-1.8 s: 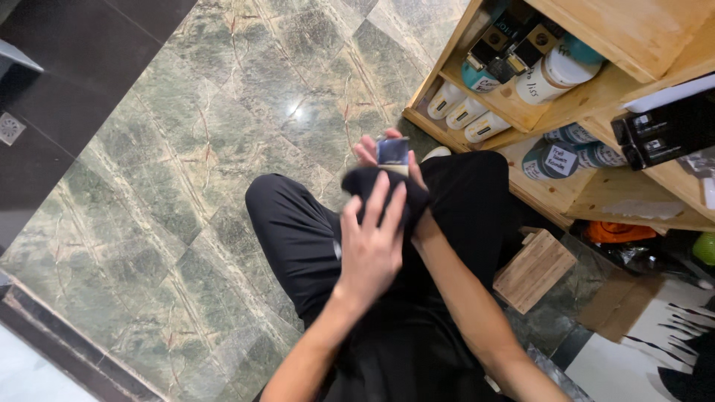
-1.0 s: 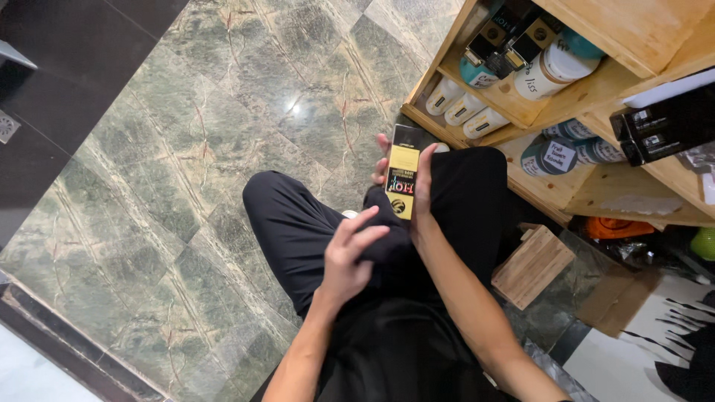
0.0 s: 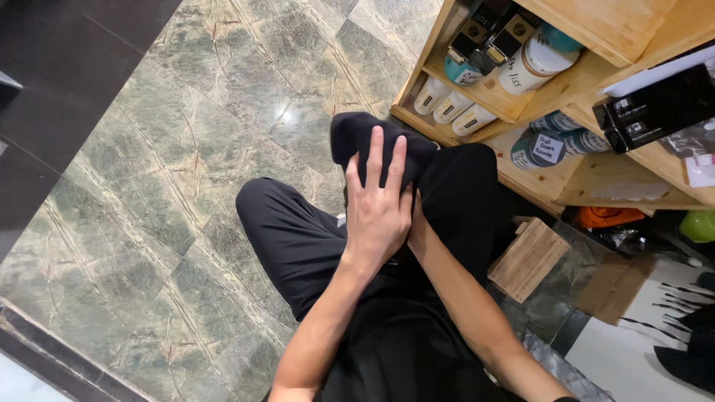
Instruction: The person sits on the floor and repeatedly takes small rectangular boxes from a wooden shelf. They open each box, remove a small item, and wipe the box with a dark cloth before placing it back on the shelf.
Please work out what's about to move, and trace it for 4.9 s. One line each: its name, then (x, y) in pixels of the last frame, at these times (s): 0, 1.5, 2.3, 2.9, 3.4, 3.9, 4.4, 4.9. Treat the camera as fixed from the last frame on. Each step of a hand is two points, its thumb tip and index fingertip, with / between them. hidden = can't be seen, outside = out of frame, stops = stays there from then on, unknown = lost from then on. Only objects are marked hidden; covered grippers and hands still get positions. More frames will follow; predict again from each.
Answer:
dark cloth: (380, 151) (390, 232) (396, 218) (310, 230) (364, 161) (386, 228) (376, 154) (397, 208)
left hand: (412, 184)/(404, 146) (399, 273)/(405, 240) (415, 250)/(407, 214) (270, 217)/(292, 208) (404, 192)/(389, 151) (406, 264)/(409, 226) (417, 187)/(405, 150) (423, 241)/(421, 208)
right hand: (399, 157)/(388, 139) (411, 144)/(397, 123) (420, 148)/(408, 130) (407, 147)/(386, 131) (411, 158)/(388, 140) (411, 157)/(395, 134) (414, 153)/(398, 132) (415, 149)/(398, 127)

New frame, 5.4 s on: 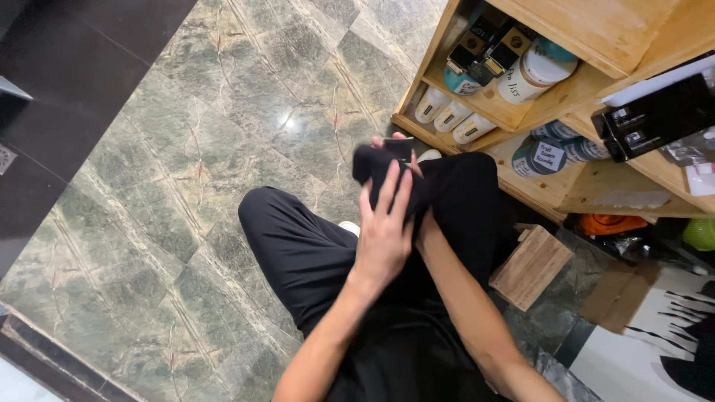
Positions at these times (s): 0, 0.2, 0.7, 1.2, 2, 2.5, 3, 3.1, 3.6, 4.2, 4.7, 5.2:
dark cloth: (391, 184) (391, 225) (385, 162) (390, 239) (388, 185) (404, 204) (387, 157) (391, 151) (400, 236) (367, 233) (383, 158) (348, 211)
black and gold box: (399, 154) (401, 178) (404, 178) (407, 178) (408, 163) (408, 153) (405, 161) (404, 162) (401, 170) (387, 193) (394, 244) (412, 183)
left hand: (415, 217)/(411, 181) (408, 256)/(409, 227) (412, 194)/(405, 150) (384, 258)/(394, 234) (421, 229)/(406, 182) (424, 237)/(417, 199) (419, 201)/(403, 151) (423, 204)/(408, 145) (400, 268)/(415, 241) (380, 246)/(365, 206) (406, 193)/(399, 141) (328, 194)/(331, 192)
right hand: (407, 158)/(395, 137) (417, 158)/(404, 136) (387, 184)/(389, 154) (428, 155)/(404, 142) (404, 151)/(392, 131) (417, 150)/(407, 130) (410, 157)/(398, 135) (410, 157)/(400, 135) (417, 155)/(405, 135) (398, 161)/(380, 140) (398, 179)/(382, 173) (423, 163)/(405, 155)

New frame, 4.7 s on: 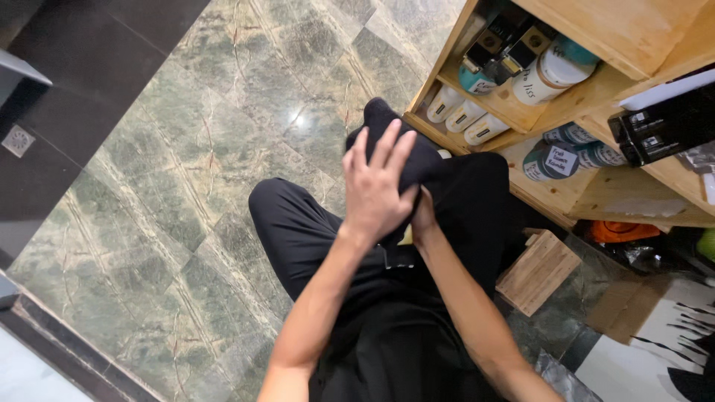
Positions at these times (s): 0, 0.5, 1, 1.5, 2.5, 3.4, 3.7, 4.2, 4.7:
dark cloth: (397, 156) (359, 209) (423, 210) (386, 214) (468, 160) (397, 241) (378, 226) (382, 223) (381, 221)
black and gold box: (402, 243) (423, 185) (428, 185) (418, 192) (511, 76) outside outside outside outside
left hand: (417, 193)/(414, 140) (341, 190)/(342, 189) (427, 230)/(425, 191) (377, 204)/(373, 186) (503, 147)/(504, 102) (403, 209)/(405, 209) (365, 195)/(369, 203) (372, 195)/(372, 212) (365, 192)/(369, 208)
right hand: (410, 179)/(394, 172) (435, 166)/(417, 157) (425, 168)/(411, 173) (433, 166)/(415, 173) (538, 81)/(562, 62) outside outside outside outside

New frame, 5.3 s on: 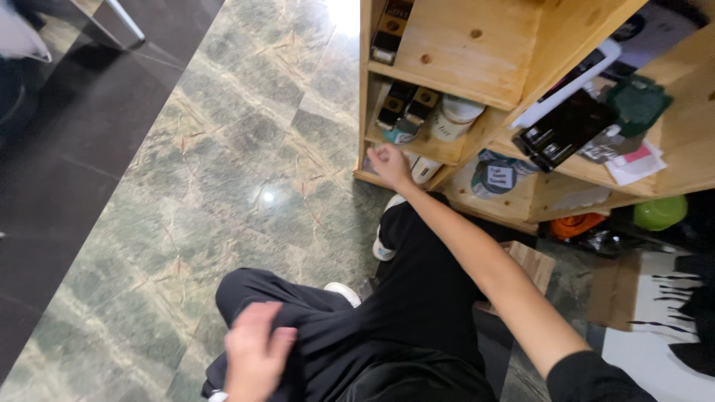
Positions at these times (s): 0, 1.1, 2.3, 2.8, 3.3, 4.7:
black and gold box: (393, 106) (335, 215) (326, 260) (331, 252) (330, 253) (378, 235)
left hand: (290, 336)/(279, 312) (319, 261)/(313, 250) (308, 225)/(304, 222) (308, 217)/(306, 215) (307, 219)/(307, 215) (323, 268)/(326, 272)
right hand: (368, 153)/(373, 163) (327, 273)/(331, 259) (360, 301)/(347, 287) (366, 292)/(351, 281) (366, 294)/(351, 281) (431, 216)/(413, 220)

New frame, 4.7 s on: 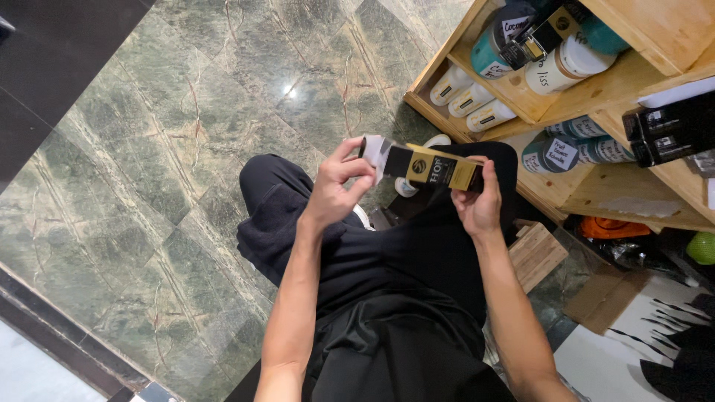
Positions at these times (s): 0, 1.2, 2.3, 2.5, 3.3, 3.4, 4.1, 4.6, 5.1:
black and gold box: (430, 169) (437, 171) (380, 236) (378, 225) (391, 235) (391, 235) (399, 208) (400, 190) (395, 189)
gold tube: hidden hidden (384, 173) (379, 163) (374, 151) (374, 151) (399, 176) (400, 177) hidden
left hand: (373, 183)/(375, 189) (380, 183)/(387, 168) (379, 161)/(381, 159) (373, 152)/(373, 153) (355, 113)/(354, 116) (354, 112)/(353, 113) (399, 178)/(393, 172) (392, 185)/(383, 183) (396, 190)/(386, 185)
right hand: (494, 169)/(470, 167) (476, 154)/(476, 157) (398, 211)/(415, 160) (391, 209)/(405, 176) (398, 219)/(408, 198) (398, 219)/(408, 198) (408, 203)/(422, 189) (412, 199)/(423, 191) (405, 209)/(420, 187)

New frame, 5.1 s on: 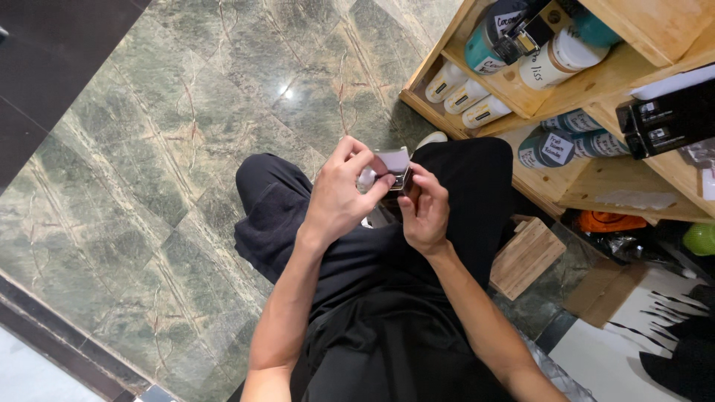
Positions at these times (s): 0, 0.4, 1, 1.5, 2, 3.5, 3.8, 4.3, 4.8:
dark cloth: (276, 231) (276, 231) (276, 231) (276, 231) (276, 231) (285, 230) (263, 233) (243, 239) (346, 188)
black and gold box: (392, 184) (397, 193) (390, 211) (388, 210) (388, 208) (437, 172) (425, 171) (394, 172) (387, 158)
left hand: (393, 185)/(383, 180) (394, 190)/(383, 162) (383, 178)/(382, 162) (382, 186)/(390, 177) (380, 188)/(387, 180) (324, 246)/(291, 219) (249, 237)/(245, 230) (244, 246)/(247, 221) (382, 212)/(356, 177)
right hand: (402, 204)/(417, 182) (414, 195)/(419, 172) (397, 196)/(396, 176) (397, 198)/(401, 178) (395, 197)/(401, 180) (444, 164)/(433, 163) (428, 157)/(413, 159) (403, 151)/(388, 156) (390, 146)/(364, 154)

